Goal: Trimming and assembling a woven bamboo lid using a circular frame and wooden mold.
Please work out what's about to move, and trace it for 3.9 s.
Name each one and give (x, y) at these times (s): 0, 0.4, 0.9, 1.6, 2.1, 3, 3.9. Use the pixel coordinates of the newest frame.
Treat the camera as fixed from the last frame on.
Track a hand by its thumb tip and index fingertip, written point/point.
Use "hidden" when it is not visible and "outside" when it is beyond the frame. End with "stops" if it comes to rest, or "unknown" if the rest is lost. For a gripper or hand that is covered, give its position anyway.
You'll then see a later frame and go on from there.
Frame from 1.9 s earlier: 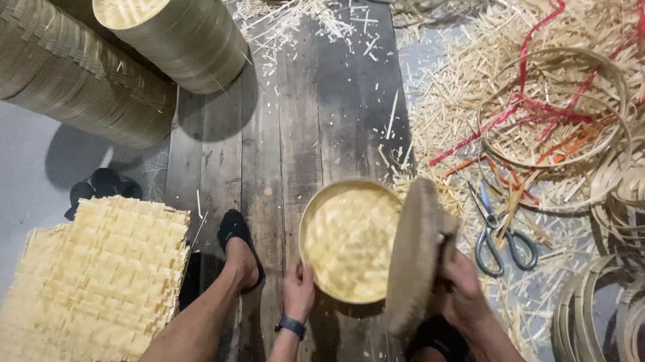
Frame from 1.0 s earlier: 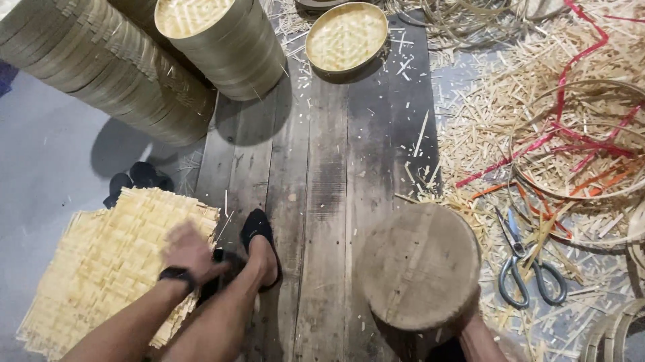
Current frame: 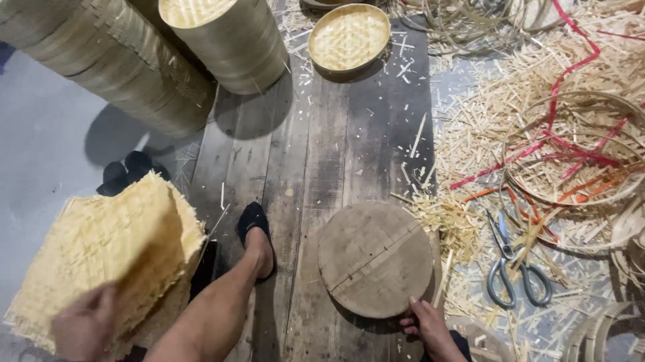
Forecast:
round wooden mold: (375, 259) (394, 265) (382, 264) hidden hidden hidden hidden
woven bamboo mat: (129, 251) (146, 262) (208, 142) (388, 270) (384, 269) (385, 260) (399, 250)
left hand: (324, 226)/(315, 216) (111, 281)/(120, 281) (225, 230)/(230, 213) (333, 263)/(325, 269) (333, 263)/(327, 268) (334, 264)/(321, 259) (396, 291)/(383, 246)
right hand: (414, 300)/(410, 311) (429, 303)/(420, 311) (457, 288)/(441, 285) (450, 285)/(452, 289) (415, 288)/(429, 264) (389, 295)/(392, 264) (569, 255)/(567, 248)

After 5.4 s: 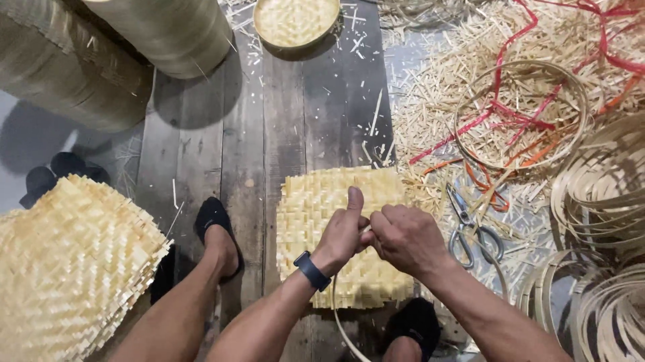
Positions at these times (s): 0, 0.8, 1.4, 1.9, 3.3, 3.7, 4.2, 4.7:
bamboo hoop frame: (418, 297) (414, 275) (411, 253) (389, 190) (384, 204) (377, 213) (370, 212) (357, 216)
left hand: (353, 192)/(354, 241) (356, 209)/(357, 233) (346, 216)/(350, 240) (304, 204)/(319, 215) (302, 188)/(324, 195) (286, 200)/(306, 197) (287, 213)/(301, 228) (283, 226)/(283, 215)
right hand: (365, 234)/(383, 232) (408, 202)/(427, 215) (461, 182)/(452, 196) (471, 202)/(459, 192) (468, 187)/(448, 210) (473, 196)/(449, 196) (459, 189)/(439, 197) (422, 217)/(429, 201)

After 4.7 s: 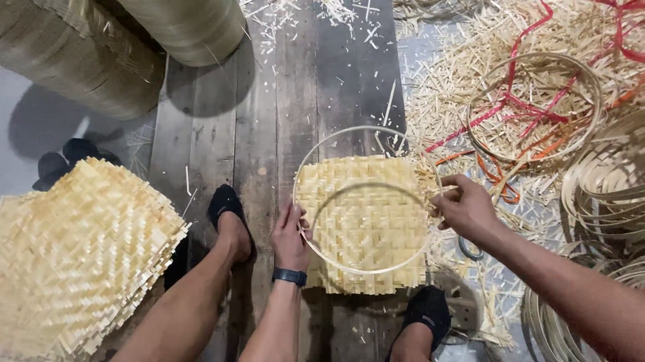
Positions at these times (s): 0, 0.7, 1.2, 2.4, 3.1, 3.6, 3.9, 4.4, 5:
woven bamboo mat: (362, 225) (362, 225) (362, 225) (364, 214) (361, 211) (362, 216) (359, 221) (364, 201) (374, 198)
bamboo hoop frame: (368, 199) (361, 222) (362, 224) (363, 221) (361, 212) (362, 218) (359, 222) (363, 203) (373, 204)
left hand: (294, 208)/(294, 198) (305, 233)/(300, 222) (308, 235)/(304, 223) (348, 168)/(348, 163) (350, 159)/(345, 168) (322, 172)/(316, 186) (317, 174)/(316, 180) (278, 198)/(275, 198) (291, 200)/(311, 198)
right hand: (433, 200)/(440, 185) (417, 213)/(422, 209) (419, 214)/(425, 211) (341, 267)/(340, 231) (395, 169)/(396, 175) (404, 176)/(397, 193) (405, 176)/(405, 190) (440, 214)/(449, 217) (465, 201)/(441, 207)

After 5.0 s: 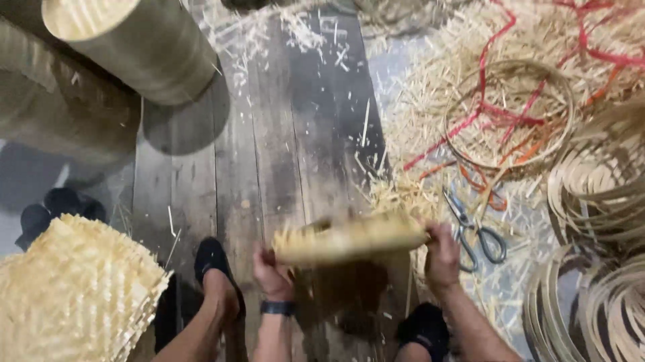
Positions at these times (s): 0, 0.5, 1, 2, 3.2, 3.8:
round wooden mold: (348, 229) (363, 271) (358, 261) (359, 263) (356, 271) (360, 275)
woven bamboo mat: (349, 238) (363, 273) (359, 262) (360, 265) (356, 272) (361, 275)
bamboo hoop frame: (349, 244) (363, 273) (359, 262) (360, 265) (356, 272) (361, 275)
large metal scissors: (469, 229) (471, 238) (465, 279) (435, 251) (426, 255) (423, 249)
left hand: (266, 249)/(288, 243) (328, 236)/(313, 233) (392, 268)/(378, 233) (378, 292)/(386, 260) (388, 288)/(363, 254) (369, 300)/(370, 262)
right hand: (442, 231)/(421, 238) (455, 248)/(468, 239) (461, 286)/(468, 279) (428, 258)/(448, 251) (433, 269)/(442, 262) (433, 255)/(442, 247)

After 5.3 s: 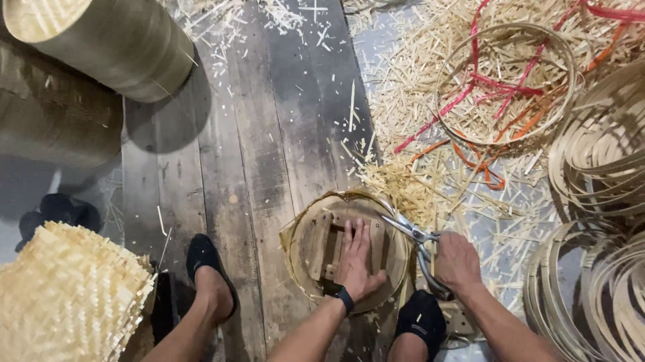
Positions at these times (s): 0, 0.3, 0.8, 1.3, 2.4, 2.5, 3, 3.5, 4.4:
large metal scissors: (421, 241) (424, 234) (417, 223) (399, 219) (419, 224) (416, 221) (408, 218) (404, 222) (462, 215)
left hand: (383, 276)/(365, 223) (383, 277)/(364, 223) (368, 286)/(373, 233) (351, 298)/(374, 252) (366, 294)/(357, 244) (365, 295)/(360, 245) (346, 288)/(360, 257) (339, 289)/(360, 269) (373, 198)/(366, 200)
right hand: (439, 250)/(442, 241) (441, 239)/(445, 230) (425, 233)/(430, 223) (407, 229)/(423, 213) (432, 236)/(439, 227) (422, 232)/(431, 223) (414, 226)/(428, 213) (409, 231)/(423, 213) (407, 250)/(412, 251)

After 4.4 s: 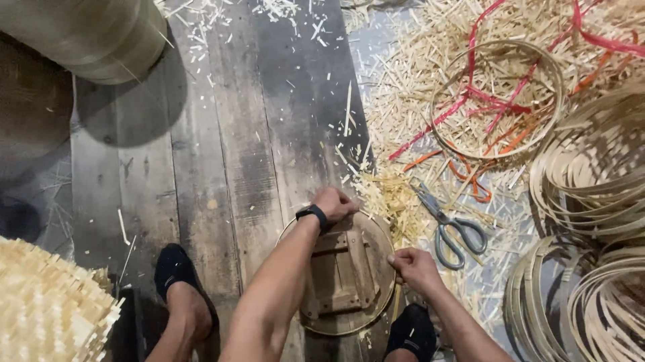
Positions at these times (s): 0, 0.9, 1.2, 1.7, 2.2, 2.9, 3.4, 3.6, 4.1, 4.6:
round wooden mold: (338, 269) (342, 261) (342, 253) (345, 251) (325, 241) (423, 287) (443, 275) (399, 265) (356, 252) (335, 246)
woven bamboo mat: hidden hidden hidden hidden hidden (267, 289) (229, 131) (128, 16) stops
bamboo hoop frame: (337, 270) (337, 279) (333, 278) (330, 283) (254, 347) (267, 289) (229, 131) (128, 16) stops
woven bamboo mat: (40, 312) (40, 312) (40, 312) (40, 312) (40, 312) (40, 312) (40, 312) (40, 312) outside (2, 309)
left hand: (357, 208)/(350, 208) (288, 235)/(284, 236) (308, 298)/(304, 295) (309, 290)/(306, 288) (297, 287)/(281, 261) (231, 291)/(245, 291) (244, 197)/(252, 192) (256, 211)/(236, 182) (152, 296)/(117, 240) (147, 300)/(131, 261)
right hand: (390, 260)/(394, 261) (400, 259)/(400, 262) (402, 264)/(402, 268) (405, 258)/(407, 259) (325, 270)/(328, 242) (459, 307)/(440, 292) (427, 289)/(409, 279) (414, 272)/(396, 263) (420, 257)/(396, 245) (380, 278)/(371, 273)

